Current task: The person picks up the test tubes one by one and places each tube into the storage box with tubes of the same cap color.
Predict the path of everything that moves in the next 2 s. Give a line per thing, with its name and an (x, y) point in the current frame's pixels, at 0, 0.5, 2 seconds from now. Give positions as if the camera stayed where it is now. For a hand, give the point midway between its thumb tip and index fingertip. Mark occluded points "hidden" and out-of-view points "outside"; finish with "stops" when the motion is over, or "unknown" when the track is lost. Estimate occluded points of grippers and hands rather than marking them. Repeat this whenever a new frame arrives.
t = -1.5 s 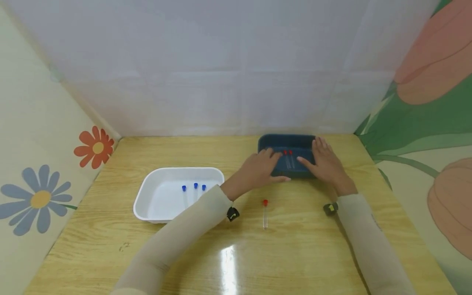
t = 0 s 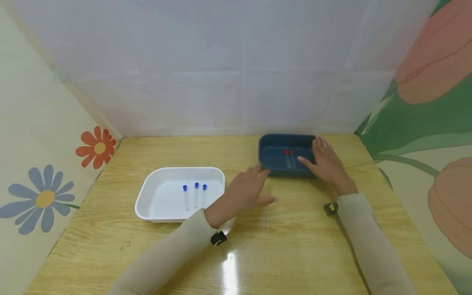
left hand: (265, 184) (262, 190) (259, 215)

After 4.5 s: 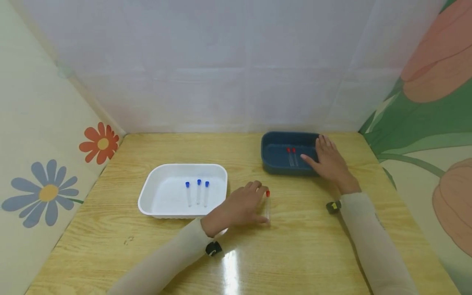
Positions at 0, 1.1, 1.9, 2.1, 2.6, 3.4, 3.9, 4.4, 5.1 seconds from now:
clear test tube with red cap: (268, 206) (268, 199) (269, 195) (269, 192) (271, 189) (276, 181) (277, 176) (278, 170) (277, 163)
left hand: (261, 205) (260, 199) (261, 194) (261, 192) (263, 189) (269, 182) (270, 176) (270, 170) (270, 164)

